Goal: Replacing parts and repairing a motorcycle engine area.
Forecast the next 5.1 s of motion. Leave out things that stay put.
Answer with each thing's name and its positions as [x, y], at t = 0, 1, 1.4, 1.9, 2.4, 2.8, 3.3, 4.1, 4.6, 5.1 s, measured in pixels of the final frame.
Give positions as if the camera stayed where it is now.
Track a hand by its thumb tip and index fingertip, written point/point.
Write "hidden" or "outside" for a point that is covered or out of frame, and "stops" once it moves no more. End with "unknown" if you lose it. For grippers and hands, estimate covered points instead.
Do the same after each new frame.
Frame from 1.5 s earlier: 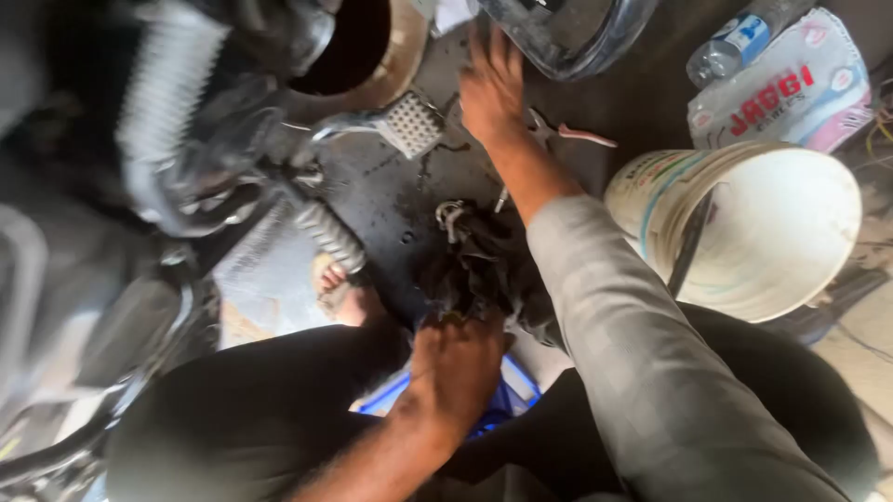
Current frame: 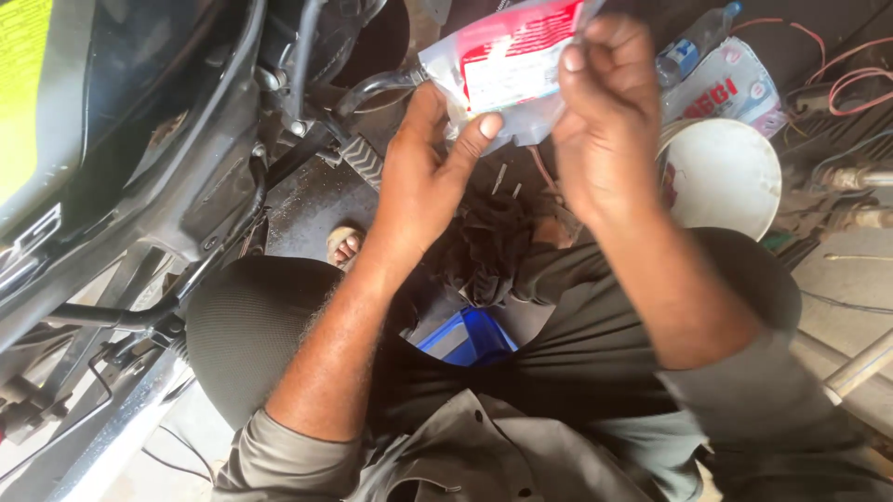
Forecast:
clear plastic packet with red label: [509, 67] [522, 117] [497, 136] [489, 138] [498, 139] [474, 164] [513, 141] [479, 113] [478, 108] [475, 107]
yellow oil filter: hidden [499, 128] [484, 144] [480, 151] [477, 160] [468, 193] [516, 168] [485, 147] [476, 144] [468, 141]
left hand: [495, 118]/[475, 88] [486, 120]/[492, 104] [474, 116]/[475, 112] [446, 109]/[468, 149] [418, 109]/[446, 150] [404, 105]/[438, 140] [485, 136]/[491, 125] [479, 122]/[471, 125] [489, 129]/[476, 131] [453, 114]/[434, 114]
right hand: [579, 53]/[596, 30] [517, 85]/[528, 67] [498, 92]/[510, 86] [472, 90]/[480, 87] [484, 87]/[482, 89] [468, 112]/[465, 115] [515, 61]/[516, 68] [503, 103]/[494, 102] [517, 81]/[507, 76] [485, 120]/[479, 114]

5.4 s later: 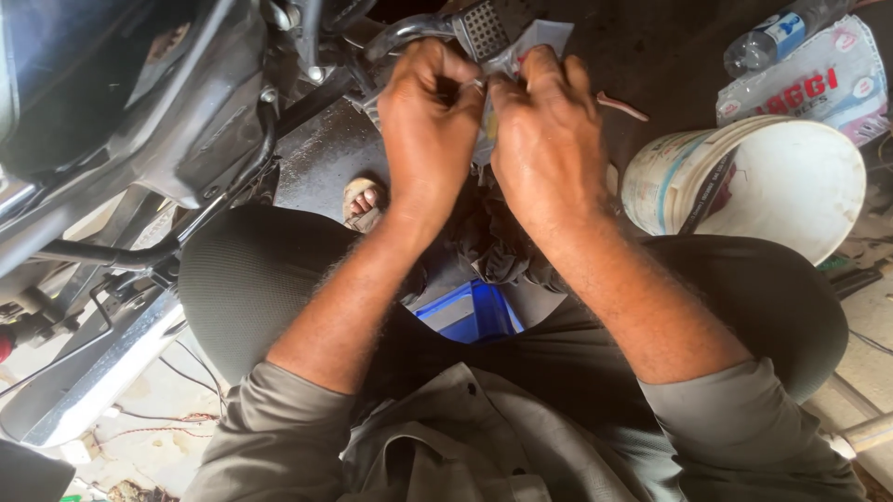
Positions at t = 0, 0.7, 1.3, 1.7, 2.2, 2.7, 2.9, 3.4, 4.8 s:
clear plastic packet with red label: [513, 63] [502, 61] [511, 72] [510, 81] [503, 98] [539, 27] [519, 30] [521, 54] [552, 218]
yellow oil filter: hidden hidden hidden hidden [490, 123] [526, 41] [505, 43] [499, 44] [583, 17]
left hand: [471, 81]/[467, 81] [452, 64]/[441, 61] [445, 70]/[448, 67] [453, 59]/[445, 57] [458, 56]/[448, 49] [533, 115]/[480, 5] [511, 109]/[488, 29] [470, 98]/[486, 25] [499, 202]/[506, 195]
right hand: [512, 110]/[505, 78] [492, 142]/[486, 106] [475, 154]/[486, 147] [466, 166]/[488, 166] [477, 175]/[495, 169] [556, 74]/[553, 70] [545, 75]/[540, 82] [516, 88]/[553, 55] [543, 53]/outside

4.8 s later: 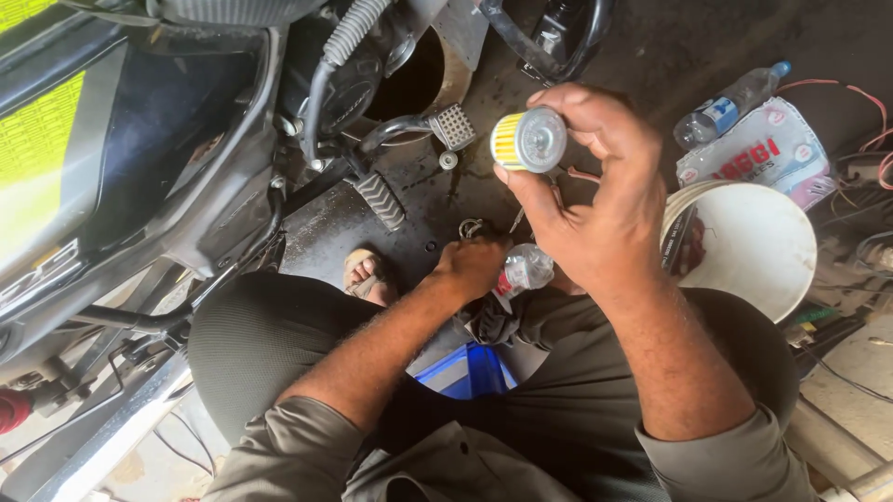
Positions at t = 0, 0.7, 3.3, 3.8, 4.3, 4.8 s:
yellow oil filter: [527, 141] [559, 130] hidden hidden hidden hidden
left hand: [488, 268]/[494, 261] [488, 333]/[497, 326] [491, 289]/[488, 271] [494, 298]/[493, 282] [454, 251]/[455, 244] [427, 224]/[423, 207]
right hand: [503, 162]/[572, 107] [535, 172]/[569, 82] [436, 96]/[432, 108] [478, 132]/[471, 136] [545, 157]/[534, 158] [488, 279]/[493, 266]

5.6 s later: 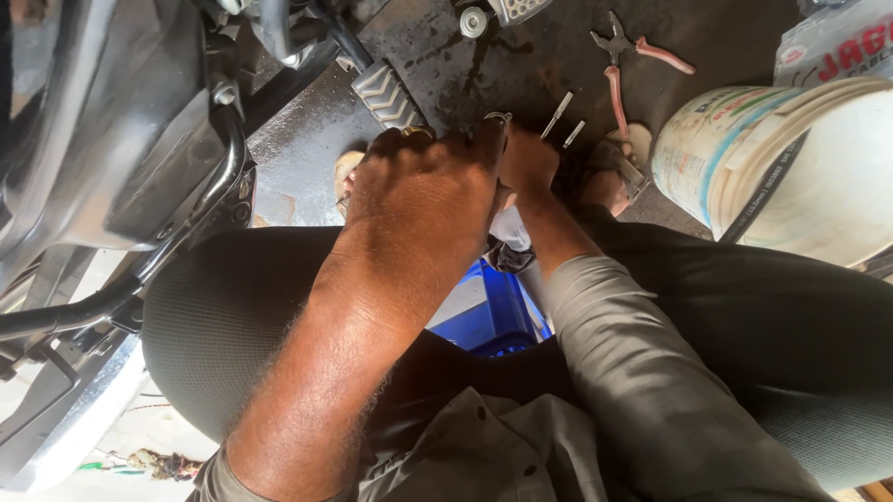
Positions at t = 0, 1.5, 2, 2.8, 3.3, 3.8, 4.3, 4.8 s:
left hand: [471, 183]/[466, 148] [501, 186]/[467, 135] [451, 161]/[449, 134] [462, 165]/[462, 142] [472, 154]/[450, 133] [474, 162]/[447, 147] [483, 170]/[449, 144] [459, 167]/[450, 144]
right hand: [499, 148]/[507, 140] [486, 118]/[500, 131] [527, 97]/[534, 102] outside outside outside outside [521, 117]/[527, 113]

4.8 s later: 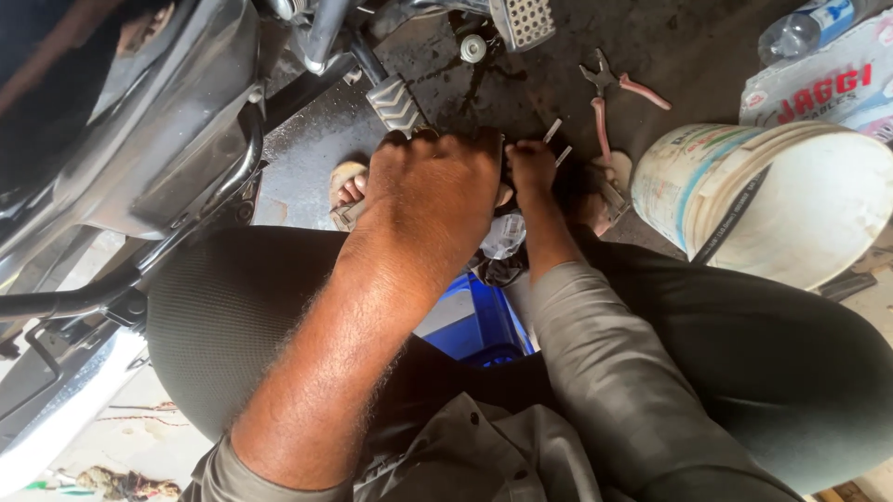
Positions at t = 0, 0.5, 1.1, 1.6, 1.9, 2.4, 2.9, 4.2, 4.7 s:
round metal filter cover: [486, 141] [486, 141] hidden hidden hidden [494, 110] [536, 161] [573, 79] [540, 80]
left hand: [467, 189]/[460, 168] [458, 187]/[453, 171] [470, 190]/[457, 166] [480, 179]/[460, 152] [464, 190]/[447, 162] [489, 128]/[435, 120] [563, 182]/[546, 154] [538, 134]/[542, 149] [527, 136]/[539, 146]
right hand: [508, 148]/[514, 145] [495, 137]/[502, 128] [477, 153]/[486, 125] [470, 152]/[481, 137] [487, 132]/[494, 135] [520, 126]/[486, 122] [586, 188]/[549, 179] [646, 135]/[661, 109] unknown

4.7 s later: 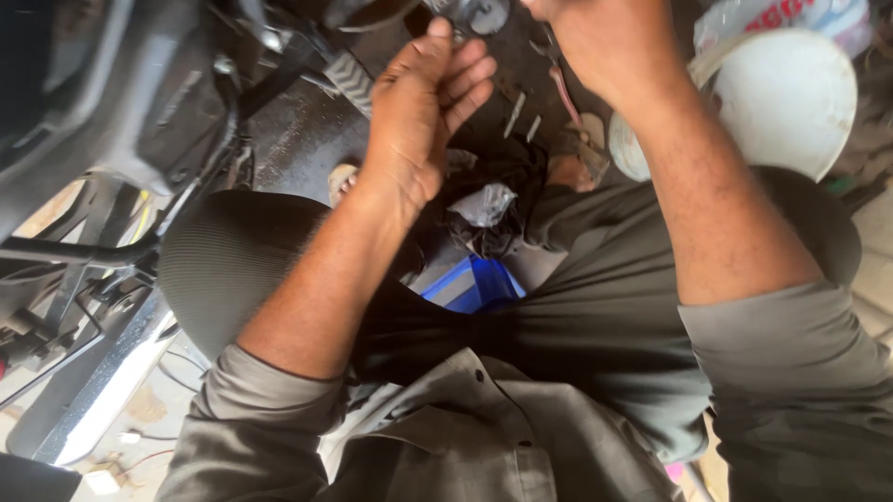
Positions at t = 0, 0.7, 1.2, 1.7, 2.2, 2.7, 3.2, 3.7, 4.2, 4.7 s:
round metal filter cover: [472, 14] [450, 12] [433, 12] [413, 27] [442, 28] [510, 51] [516, 58] [498, 84] [514, 96] [503, 92]
dirty grey rag: [495, 181] [495, 181] [495, 181] [495, 181] [481, 221] [561, 120] [535, 127] [522, 123] [540, 122] [539, 123]
left hand: [438, 22]/[459, 40] [439, 17]/[450, 22] [395, 3]/outside outside/[429, 29] outside/[457, 29] [477, 5]/[513, 51] [501, 26]/[512, 44] [477, 30]/[503, 86] [503, 38]/[519, 81] [489, 33]/[509, 80]

